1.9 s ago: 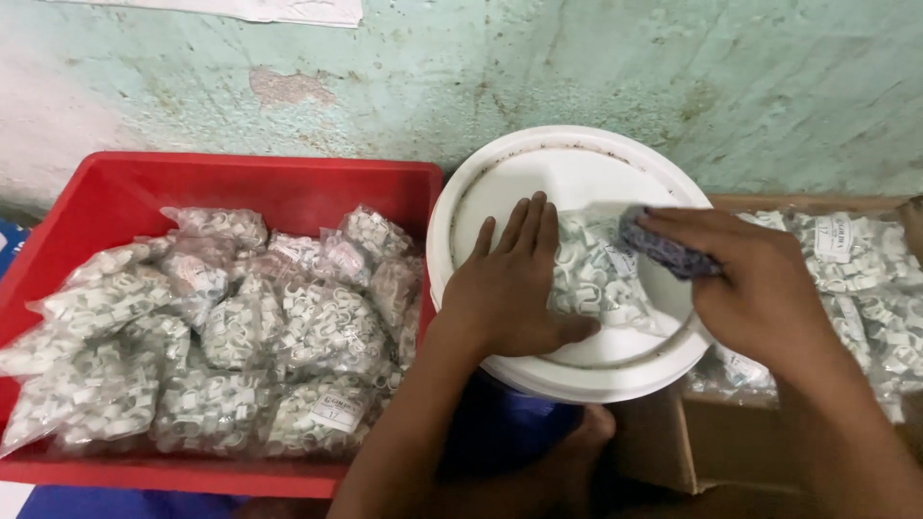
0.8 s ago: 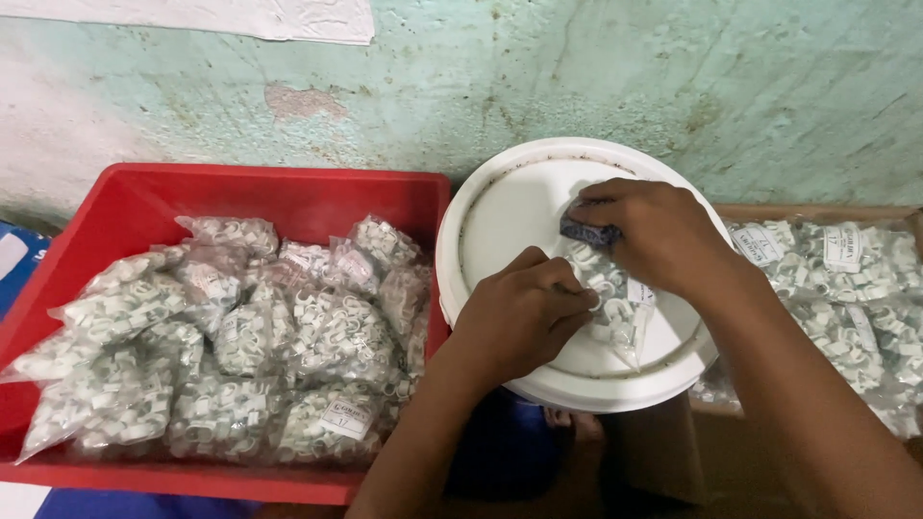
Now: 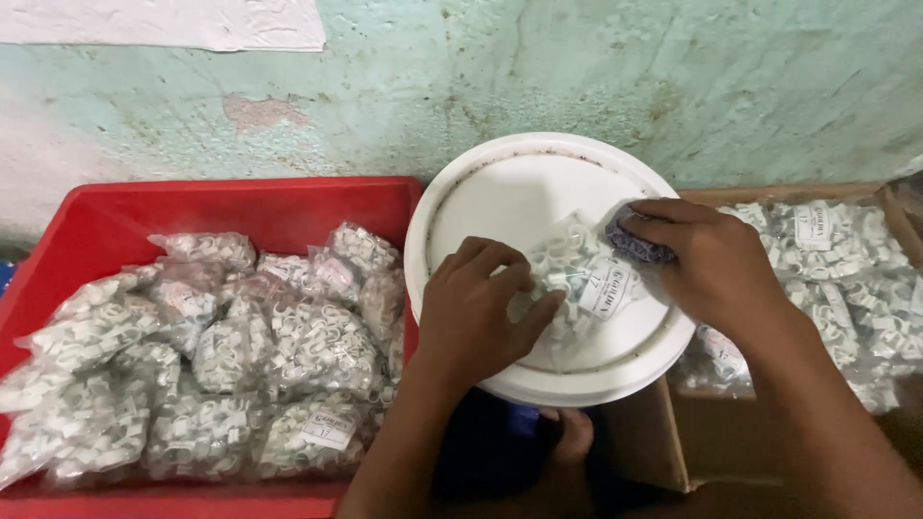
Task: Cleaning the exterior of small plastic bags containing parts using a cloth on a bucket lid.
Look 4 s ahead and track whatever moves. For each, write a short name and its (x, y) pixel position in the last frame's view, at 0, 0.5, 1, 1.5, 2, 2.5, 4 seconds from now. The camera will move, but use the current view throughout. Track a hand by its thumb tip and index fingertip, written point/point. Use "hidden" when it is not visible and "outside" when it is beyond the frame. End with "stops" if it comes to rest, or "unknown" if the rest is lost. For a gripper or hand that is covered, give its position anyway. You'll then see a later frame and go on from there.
dark blue patterned cloth: (637, 236) (628, 257) (606, 249) (642, 292) (615, 219) (633, 214) (586, 242)
clear bag of white clips: (577, 281) (600, 280) (591, 278) (578, 272) (550, 256) (563, 243) (567, 260)
left hand: (557, 295)/(526, 293) (617, 289)/(575, 223) (615, 305)/(572, 231) (609, 320)/(561, 223) (479, 260)/(519, 215) (485, 279)/(520, 218) (571, 291)/(547, 207)
right hand: (664, 261)/(629, 225) (668, 293)/(614, 239) (643, 271)/(595, 227) (690, 327)/(631, 270) (638, 251)/(616, 197) (638, 273)/(610, 229) (618, 264)/(573, 221)

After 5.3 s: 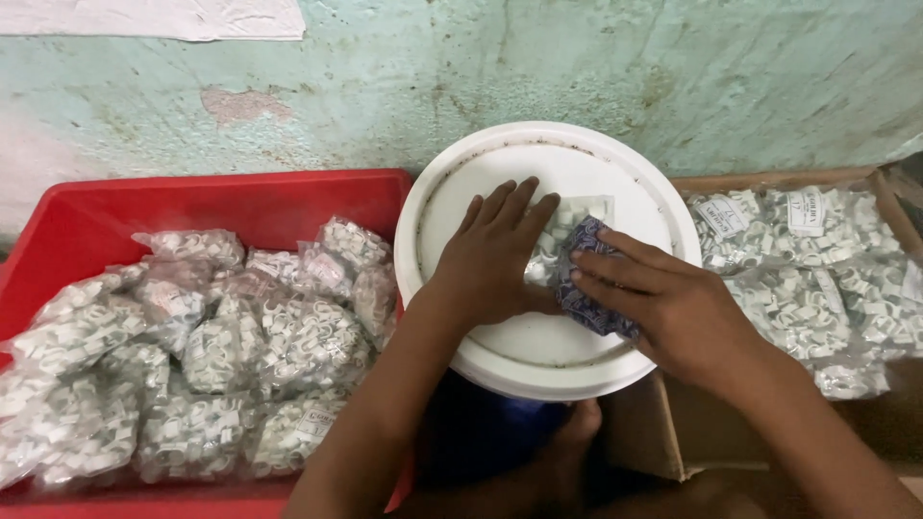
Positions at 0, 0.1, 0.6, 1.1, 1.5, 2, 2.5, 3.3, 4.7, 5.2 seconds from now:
dark blue patterned cloth: (594, 280) (581, 277) (624, 286) (613, 242) (591, 216) (579, 280) (595, 206) (584, 266) (579, 283) (578, 204)
left hand: (566, 308)/(551, 199) (560, 316)/(559, 198) (573, 323)/(566, 203) (584, 295)/(559, 204) (574, 294)/(558, 201) (557, 290)/(536, 191) (571, 246)/(542, 191) (559, 286)/(534, 188) (565, 314)/(528, 187) (576, 323)/(525, 189)
right hand: (632, 307)/(578, 279) (627, 301)/(566, 274) (674, 325)/(608, 289) (645, 274)/(610, 230) (624, 240)/(586, 197) (628, 313)/(561, 279) (627, 229)/(585, 191) (621, 294)/(560, 249) (634, 326)/(580, 256) (613, 238)/(569, 177)

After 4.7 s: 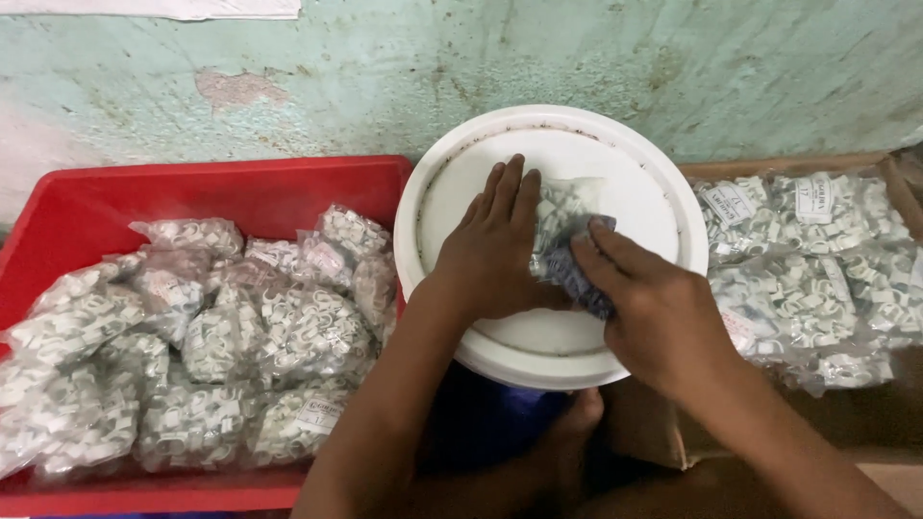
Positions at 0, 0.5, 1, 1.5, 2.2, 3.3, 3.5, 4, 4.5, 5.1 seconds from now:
dark blue patterned cloth: (580, 268) (578, 188) (567, 262) (596, 212) (572, 221) (600, 208) (609, 274) (595, 202) (580, 225) (597, 269)
left hand: (565, 301)/(528, 172) (577, 310)/(525, 174) (557, 295)/(533, 174) (559, 247)/(518, 167) (564, 260)/(526, 183) (576, 285)/(555, 193) (576, 284)/(557, 195) (578, 286)/(554, 193) (576, 288)/(552, 186) (572, 286)/(542, 182)
right hand: (636, 311)/(580, 241) (613, 223)/(570, 161) (614, 300)/(554, 254) (618, 239)/(595, 188) (610, 236)/(563, 196) (631, 245)/(595, 181) (649, 328)/(609, 248) (621, 241)/(596, 177) (625, 257)/(579, 194) (635, 296)/(578, 276)

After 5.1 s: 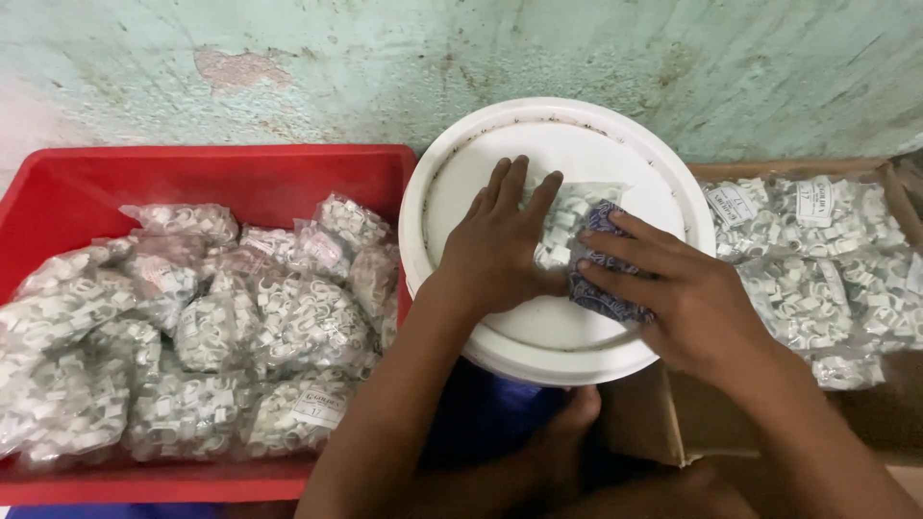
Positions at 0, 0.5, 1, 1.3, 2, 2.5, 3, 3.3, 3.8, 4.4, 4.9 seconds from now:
dark blue patterned cloth: (606, 267) (578, 196) (549, 189) (565, 223) (611, 218) (621, 160) (581, 163) (581, 163) (581, 163) (572, 166) (562, 258)
clear bag of white clips: (568, 226) (569, 237) (560, 238) (552, 237) (564, 231) (574, 237) (559, 242) (552, 243) (574, 223) (549, 241) (551, 234)
left hand: (577, 283)/(550, 177) (583, 287)/(532, 171) (582, 287)/(516, 150) (573, 286)/(516, 157) (575, 289)/(547, 180) (565, 302)/(559, 180) (474, 252)/(508, 189) (467, 230)/(502, 193) (523, 243)/(513, 192) (548, 259)/(537, 177) (540, 279)/(521, 180)
right hand: (641, 295)/(585, 273) (617, 205)/(566, 183) (584, 196)/(540, 172) (608, 232)/(548, 214) (648, 261)/(617, 191) (650, 187)/(639, 136) (652, 265)/(600, 223) (623, 281)/(593, 233) (642, 230)/(629, 217) (606, 214)/(568, 163) (616, 307)/(548, 262)

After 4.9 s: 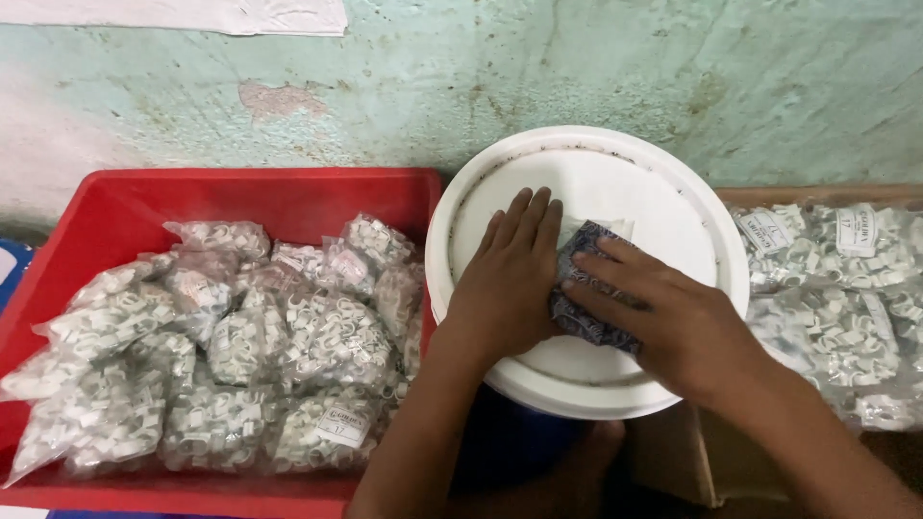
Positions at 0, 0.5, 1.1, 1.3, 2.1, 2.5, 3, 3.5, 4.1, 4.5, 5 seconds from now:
dark blue patterned cloth: (594, 288) (592, 280) (592, 244) (589, 300) (590, 258) (603, 280) (599, 296) (579, 243) (600, 242) (617, 305) (613, 249)
clear bag of white clips: (580, 259) (576, 252) (571, 281) (573, 263) (569, 282) (578, 254) (577, 254) (567, 278) (573, 276) (577, 258) (571, 263)
left hand: (567, 303)/(551, 205) (584, 327)/(544, 207) (595, 328)/(548, 211) (567, 322)/(545, 212) (579, 336)/(551, 222) (584, 320)/(551, 214) (568, 324)/(547, 213) (587, 329)/(546, 212) (591, 332)/(556, 216) (578, 317)/(547, 210) (588, 294)/(533, 203)
right hand: (645, 337)/(577, 289) (647, 331)/(580, 278) (633, 288)/(581, 231) (636, 335)/(561, 302) (626, 288)/(577, 238) (633, 325)/(590, 260) (636, 342)/(576, 285) (602, 268)/(558, 237) (630, 276)/(588, 224) (663, 336)/(579, 312) (643, 274)/(600, 234)

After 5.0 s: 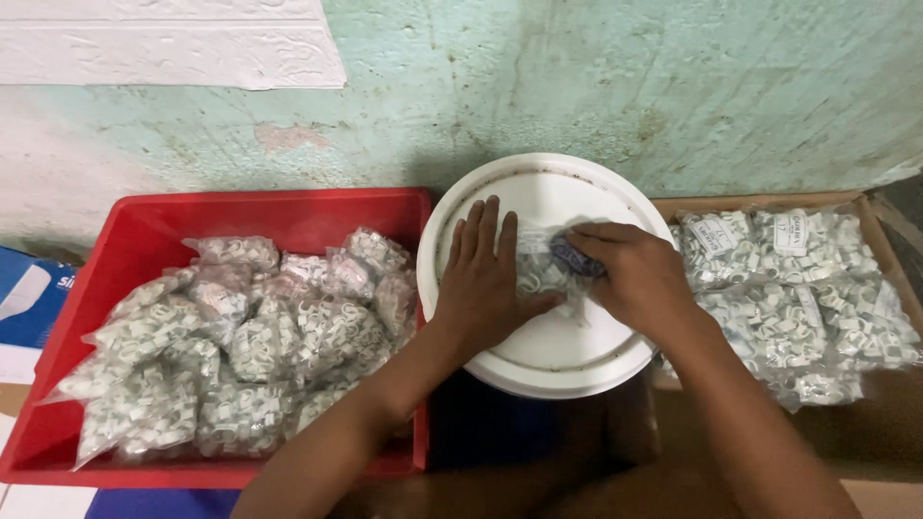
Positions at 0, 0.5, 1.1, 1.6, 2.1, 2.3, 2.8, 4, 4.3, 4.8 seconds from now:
dark blue patterned cloth: (575, 255) (573, 283) (557, 237) (551, 232) (575, 298) (566, 248) (568, 285) (559, 281) (573, 244) (569, 279)
clear bag of white clips: (542, 268) (552, 249) (541, 269) (555, 273) (557, 253) (552, 264) (554, 244) (553, 261) (557, 276) (556, 256)
left hand: (558, 295)/(508, 216) (550, 304)/(528, 225) (559, 300)/(517, 224) (565, 304)/(520, 226) (561, 309)/(522, 225) (567, 305)/(522, 223) (564, 305)/(521, 220) (539, 304)/(531, 232) (567, 307)/(534, 234) (555, 306)/(530, 230)
right hand: (609, 275)/(570, 240) (604, 312)/(553, 278) (596, 260)/(546, 237) (584, 239)/(544, 217) (613, 325)/(569, 280) (604, 272)/(565, 232) (604, 324)/(559, 281) (595, 305)/(551, 268) (605, 266)/(569, 228) (607, 295)/(560, 263)

